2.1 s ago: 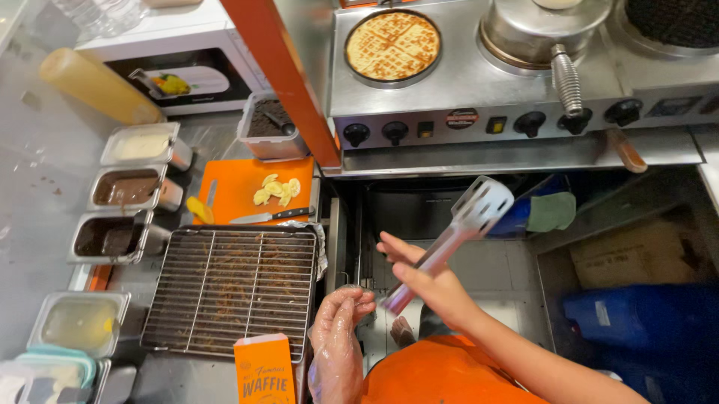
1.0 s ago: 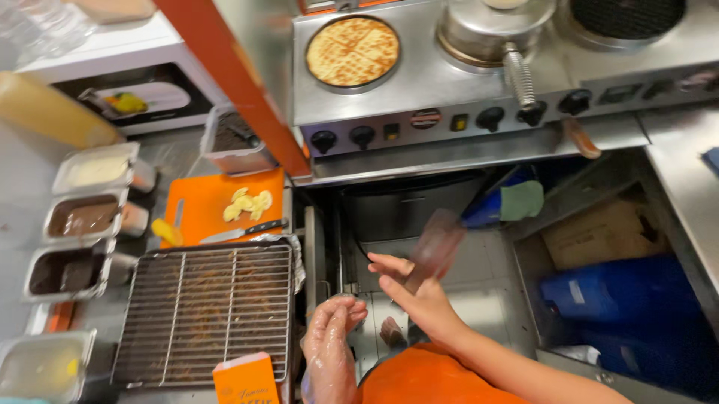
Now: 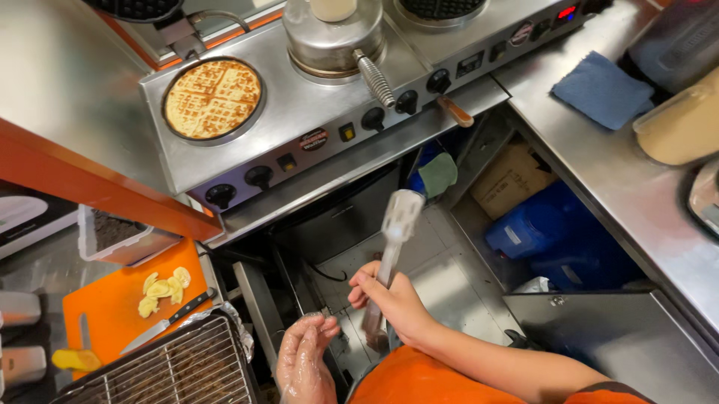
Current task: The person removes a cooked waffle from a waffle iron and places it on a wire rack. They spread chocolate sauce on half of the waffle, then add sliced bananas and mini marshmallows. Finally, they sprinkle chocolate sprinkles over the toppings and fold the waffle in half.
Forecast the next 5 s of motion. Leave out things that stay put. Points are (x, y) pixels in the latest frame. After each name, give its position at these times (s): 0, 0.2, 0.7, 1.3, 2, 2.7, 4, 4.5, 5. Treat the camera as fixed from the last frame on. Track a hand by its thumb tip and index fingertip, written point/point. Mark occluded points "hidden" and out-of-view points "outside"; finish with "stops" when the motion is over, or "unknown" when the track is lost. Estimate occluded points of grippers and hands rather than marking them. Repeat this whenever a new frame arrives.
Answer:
metal slotted tongs: (389, 260) (371, 239) outside (298, 9) (291, 6) hidden (289, 25) (289, 31) outside
round golden waffle: (212, 99) (212, 99) (212, 99) (212, 99) outside outside outside outside outside
left hand: (309, 329)/(318, 319) (301, 333)/(308, 321) (281, 255)/(290, 244) (259, 125)/(266, 121) (299, 55)/(284, 50) (293, 54)/(279, 65) (267, 28)/(259, 24) (235, 26)/(233, 20) (207, 52)/(239, 37)
right hand: (362, 277)/(357, 284) (354, 262)/(357, 259) (375, 15)/outside outside outside outside (303, 33)/(290, 18) (302, 28)/(292, 19) outside

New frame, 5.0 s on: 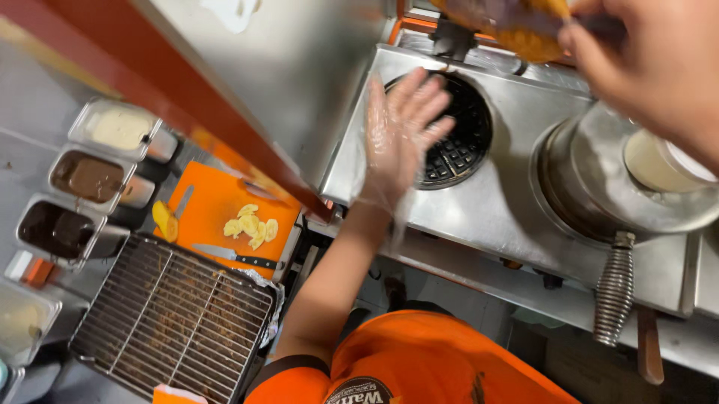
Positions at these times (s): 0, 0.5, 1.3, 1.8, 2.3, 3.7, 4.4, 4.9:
metal slotted tongs: (556, 22) (311, 283) (274, 270) (238, 275) hidden (193, 324) (203, 245) (198, 301)
round golden waffle: (511, 22) (257, 279) (177, 304) (182, 320) (135, 250) (178, 357) (186, 241) (184, 317)
orange paper waffle sleeve: (180, 396) (180, 396) (180, 396) (180, 396) (180, 396) outside outside outside
left hand: (372, 77)/(424, 64) (187, 298)/(243, 256) (202, 310)/(179, 280) (165, 292)/(167, 283) (56, 385)/(29, 380) (178, 403)/(142, 392) outside outside
right hand: (560, 48)/(574, 35) (329, 292)/(313, 276) (291, 283)/(286, 263) (257, 285)/(251, 265) (201, 243)/(179, 234) (218, 320)/(211, 313) (232, 243)/(223, 234) (221, 294)/(220, 283)

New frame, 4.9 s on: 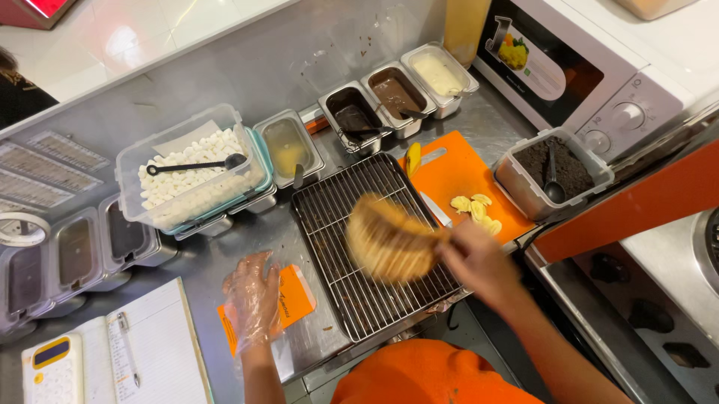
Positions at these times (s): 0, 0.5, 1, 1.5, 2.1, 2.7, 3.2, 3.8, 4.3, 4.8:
metal slotted tongs: (416, 238) (399, 254) (418, 295) (423, 235) (387, 267) (390, 258) (388, 264) (391, 249) (389, 256) (408, 232)
round golden waffle: (391, 240) (372, 266) (398, 291) (405, 234) (365, 287) (372, 274) (370, 281) (377, 259) (373, 272) (387, 241)
orange paper waffle sleeve: (270, 306) (248, 318) stops
left hand: (276, 267)/(268, 254) (349, 234)/(353, 223) (389, 302)/(386, 286) (294, 276)/(290, 261) (279, 282)/(272, 267) (257, 296)/(254, 282) (256, 307)/(253, 297) (255, 305)/(253, 295) (259, 294)/(253, 284) (265, 294)/(262, 283)
right hand: (440, 248)/(444, 239) (419, 273)/(423, 269) (416, 304)/(407, 286) (443, 257)/(446, 247) (409, 281)/(408, 274) (413, 271)/(410, 264) (416, 268)/(413, 260) (409, 258)/(403, 250) (415, 264)/(410, 254) (433, 246)/(433, 241)

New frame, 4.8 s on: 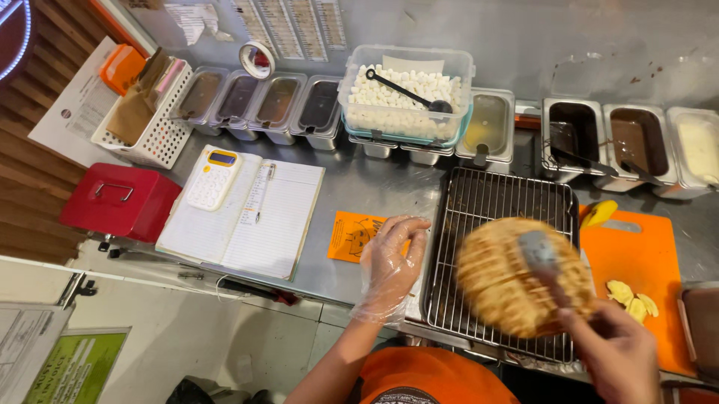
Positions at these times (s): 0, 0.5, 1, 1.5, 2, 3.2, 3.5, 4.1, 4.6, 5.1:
metal slotted tongs: (554, 286) (585, 282) (541, 316) (629, 282) (617, 290) (528, 297) (596, 289) (678, 297) (615, 294) (575, 302)
round golden waffle: (524, 276) (570, 265) (524, 270) (614, 254) (584, 266) (506, 263) (594, 264) (696, 264) (603, 265) (540, 284)
left hand: (422, 236)/(427, 226) (461, 250)/(452, 223) (507, 246)/(513, 236) (486, 250)/(491, 226) (433, 226)/(442, 219) (467, 246)/(472, 244) (464, 250)/(477, 243) (417, 235)/(434, 232) (423, 237)/(439, 235) (428, 238)/(443, 234)
right hand: (571, 319)/(572, 315) (595, 318)/(603, 322) (558, 337)/(561, 307) (646, 309)/(663, 301) (619, 319)/(634, 326) (532, 322)/(533, 302) (594, 319)/(606, 317) (673, 328)/(686, 340) (622, 330)/(638, 336) (585, 340)/(596, 345)

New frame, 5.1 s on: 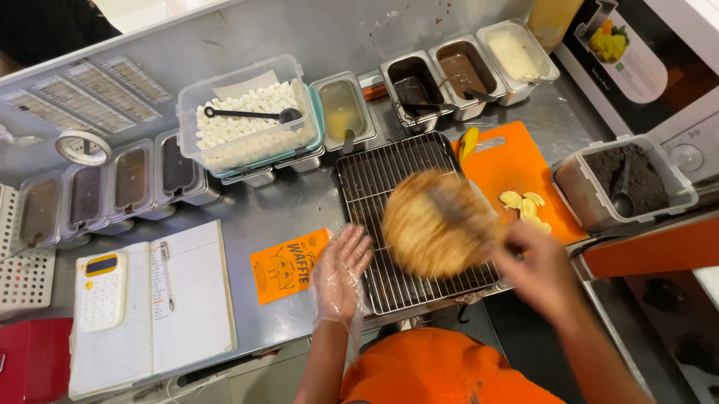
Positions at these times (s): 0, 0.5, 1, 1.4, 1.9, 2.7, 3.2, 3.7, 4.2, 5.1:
metal slotted tongs: (472, 222) (444, 242) (436, 248) (471, 193) (530, 175) (443, 234) (440, 232) (524, 169) (507, 153) (479, 165)
round golden waffle: (440, 223) (415, 245) (404, 252) (462, 179) (534, 146) (416, 239) (406, 226) (382, 227) (383, 231) (393, 164)
chocolate-coated spreading spatula: (480, 95) (480, 95) (480, 95) (480, 95) (480, 95) (480, 95) (480, 95) (480, 95) (480, 95) (468, 73)
left hand: (335, 239)/(350, 226) (337, 238)/(347, 227) (337, 240)/(348, 228) (337, 243)/(347, 230) (335, 246)/(343, 233) (338, 242)/(347, 232) (356, 229)/(379, 220) (349, 218)/(380, 203) (346, 216)/(376, 205) (354, 164)/(383, 157)
right hand: (494, 248)/(502, 246) (469, 261)/(470, 258) (468, 259)/(473, 255) (499, 227)/(507, 226) (540, 207)/(551, 207) (473, 248)/(477, 244) (451, 243)/(456, 240) (520, 185)/(530, 174) (502, 148)/(523, 143) (482, 79)/(484, 77)

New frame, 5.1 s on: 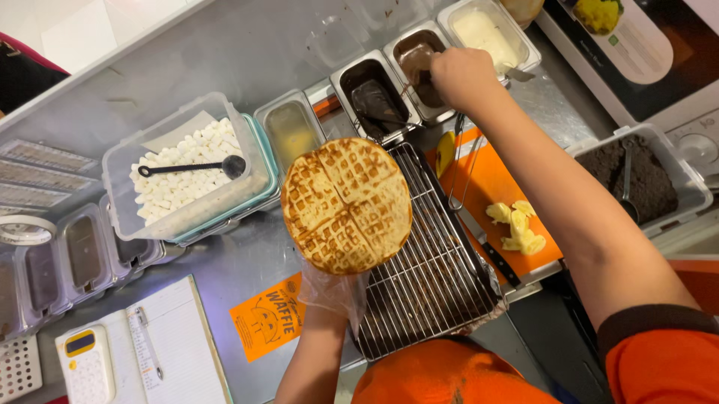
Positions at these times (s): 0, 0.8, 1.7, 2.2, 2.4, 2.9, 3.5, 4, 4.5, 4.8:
round golden waffle: (346, 205) (360, 111) (375, 97) (356, 130) (342, 169) (391, 267) (401, 259) stops
chocolate-coated spreading spatula: (422, 74) (457, 56) (442, 53) (374, 126) (376, 184) (426, 285) (433, 271) (438, 257) (446, 250) (439, 261)
left hand: (300, 216)/(335, 195) (309, 101)/(344, 80) (319, 82)/(363, 61) (294, 130)/(338, 99) (274, 163)/(317, 134) (360, 235)/(373, 233) (378, 235)/(385, 224) (377, 231)/(384, 221) stops
right hand: (443, 74)/(445, 70) (492, 60)/(489, 57) (493, 67)/(483, 73) (429, 163)/(418, 142) (436, 232)/(428, 211) (471, 312)/(468, 300) (478, 296)/(469, 283) (481, 281)/(472, 269) (483, 278)/(478, 266) (484, 291)/(478, 276)

